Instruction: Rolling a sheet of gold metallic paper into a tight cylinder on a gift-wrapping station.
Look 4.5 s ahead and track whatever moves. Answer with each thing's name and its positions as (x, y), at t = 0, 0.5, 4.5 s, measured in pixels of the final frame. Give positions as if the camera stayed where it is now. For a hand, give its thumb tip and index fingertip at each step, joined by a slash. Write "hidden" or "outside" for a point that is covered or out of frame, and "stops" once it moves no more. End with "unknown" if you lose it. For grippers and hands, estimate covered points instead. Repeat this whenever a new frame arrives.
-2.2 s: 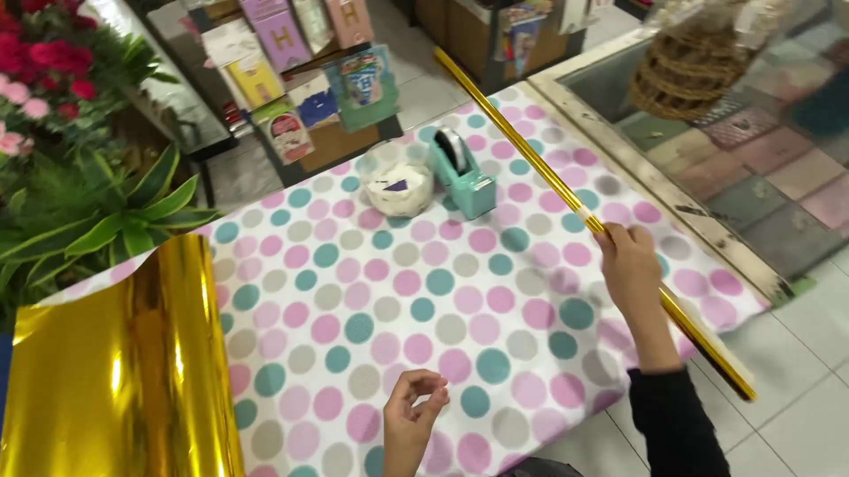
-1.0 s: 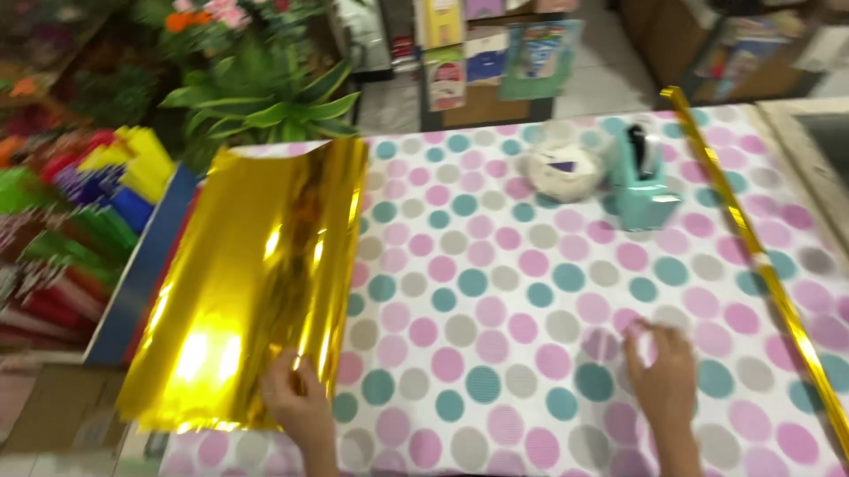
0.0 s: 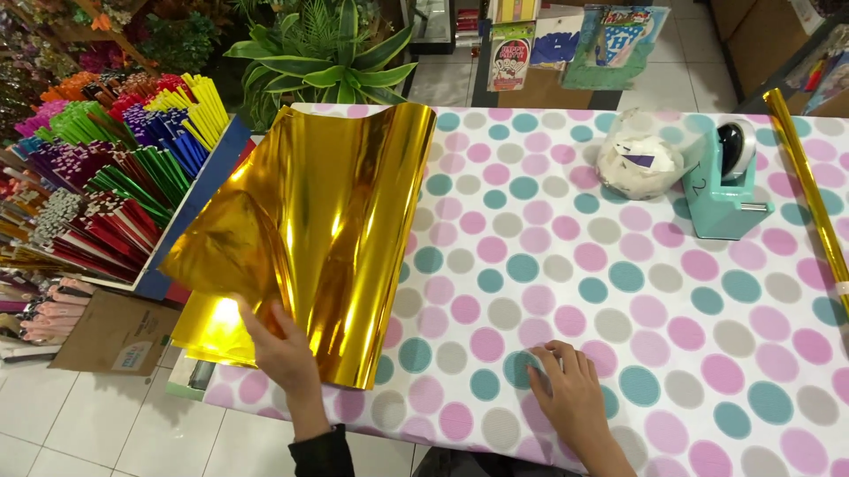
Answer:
gold metallic sheet with white back: (312, 238) (466, 234) (570, 278)
left hand: (275, 308)/(240, 301) (473, 345)/(472, 343) (276, 338)/(293, 336)
right hand: (530, 370)/(535, 350) (595, 283)/(535, 295) (843, 288)/outside

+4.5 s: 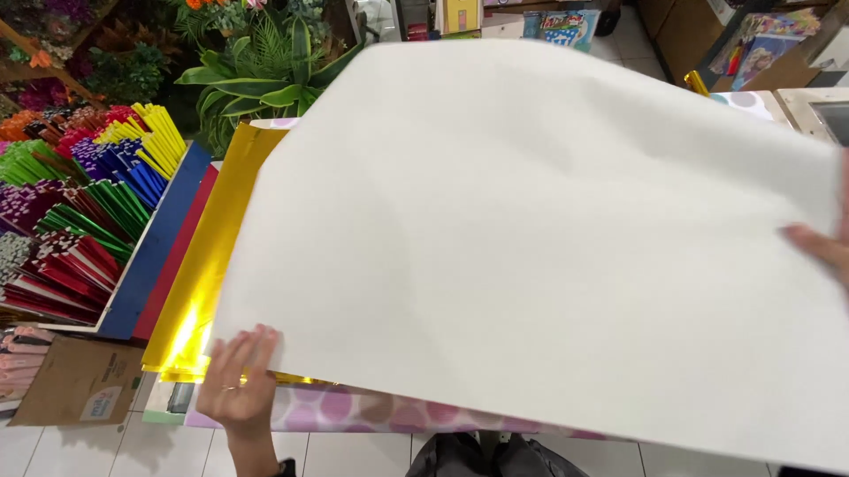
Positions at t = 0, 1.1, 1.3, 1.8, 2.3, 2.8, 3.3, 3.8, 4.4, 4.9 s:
gold metallic sheet with white back: (531, 245) (503, 235) (503, 234) (501, 232) (472, 240) (499, 238) (506, 225) (506, 224) (504, 225) (506, 238)
left hand: (258, 339)/(275, 335) (434, 363)/(452, 327) (409, 366)/(443, 330) (457, 368)/(486, 336) (366, 369)/(389, 344) (347, 353)/(369, 339) (327, 345)/(334, 336) (294, 345)/(319, 321) (285, 314)/(288, 310) (279, 305)/(273, 303)
right hand: (763, 231)/(816, 158) (500, 366)/(468, 341) (548, 368)/(510, 336) (532, 373)/(498, 341) (634, 369)/(586, 342) (680, 370)/(641, 345) (688, 369)/(653, 348) (699, 348)/(671, 333) (695, 354)/(687, 345) (702, 376)/(687, 368)

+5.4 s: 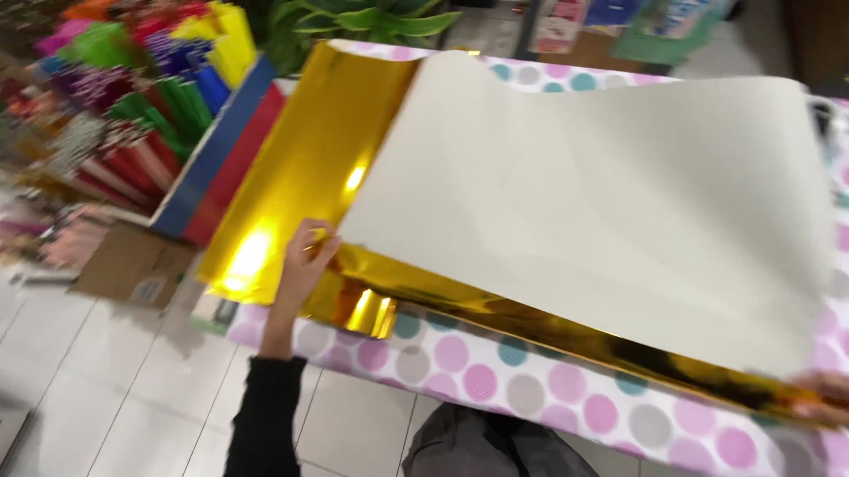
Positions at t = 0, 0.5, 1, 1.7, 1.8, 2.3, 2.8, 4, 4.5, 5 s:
gold metallic sheet with white back: (584, 219) (593, 229) (597, 228) (594, 223) (584, 226) (567, 233) (569, 238) (570, 234) (588, 234) (583, 244)
left hand: (337, 239)/(332, 234) (338, 248)/(338, 237) (341, 244)/(332, 236) (541, 319)/(540, 320) (537, 323)/(536, 323) (510, 311)/(521, 318) (505, 323)/(520, 315) (377, 338)/(371, 309) (498, 344)/(523, 312) (510, 353)/(517, 337)

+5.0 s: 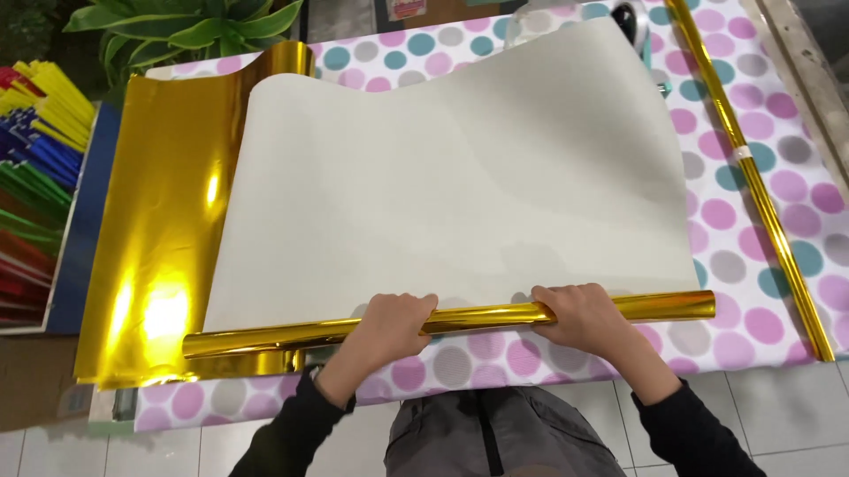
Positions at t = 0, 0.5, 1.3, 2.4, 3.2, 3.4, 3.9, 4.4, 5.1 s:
gold metallic sheet with white back: (458, 205) (451, 201) (433, 206) (426, 210) (449, 214) (426, 220) (408, 231) (405, 231) (446, 219)
left hand: (425, 334)/(427, 315) (423, 314)/(429, 306) (404, 332)/(409, 313) (439, 317)/(448, 303) (427, 310)/(433, 301) (420, 336)/(424, 315) (409, 320)/(424, 308) (422, 325)/(420, 313) (353, 337)/(350, 320)
right hand: (535, 329)/(542, 309) (550, 320)/(547, 302) (580, 319)/(577, 296) (510, 324)/(511, 305) (529, 325)/(528, 302) (521, 324)/(523, 300) (569, 298)/(576, 296) (611, 301)/(620, 264) (549, 310)/(554, 302)

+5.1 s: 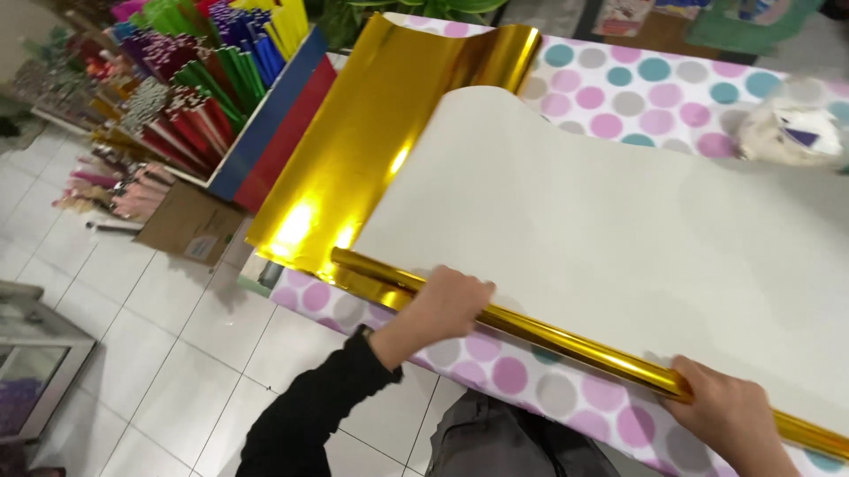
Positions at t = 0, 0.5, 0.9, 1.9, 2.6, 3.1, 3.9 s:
gold metallic sheet with white back: (610, 252) (597, 251) (615, 249) (601, 262) (606, 268) (609, 270) (607, 283)
left hand: (473, 318)/(478, 301) (449, 309)/(460, 284) (491, 329)/(509, 289) (550, 342)/(567, 323) (545, 340)/(568, 316) (560, 336)/(578, 316) (549, 343)/(570, 319)
right hand: (674, 393)/(685, 388) (680, 392)/(704, 387) (672, 388)/(692, 384) (633, 388)/(644, 366) (626, 378)/(643, 361) (637, 377)/(648, 360) (630, 383)/(649, 367)

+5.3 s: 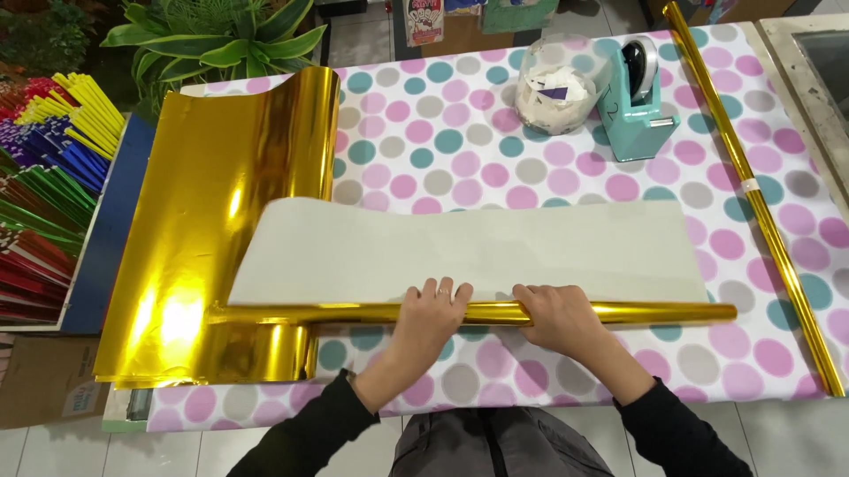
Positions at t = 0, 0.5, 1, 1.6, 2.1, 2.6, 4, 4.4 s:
gold metallic sheet with white back: (471, 268) (468, 256) (471, 259) (478, 268) (476, 276) (479, 278) (482, 286) (485, 285)
left hand: (449, 315)/(458, 293) (451, 289)/(459, 276) (449, 294)/(457, 277) (446, 308)/(458, 279) (449, 301)/(460, 278) (455, 303)/(463, 279) (461, 284)/(468, 274) (460, 284)/(469, 271)
right hand: (523, 326)/(524, 306) (525, 305)/(524, 285) (527, 301)/(526, 282) (530, 304)/(530, 289) stops

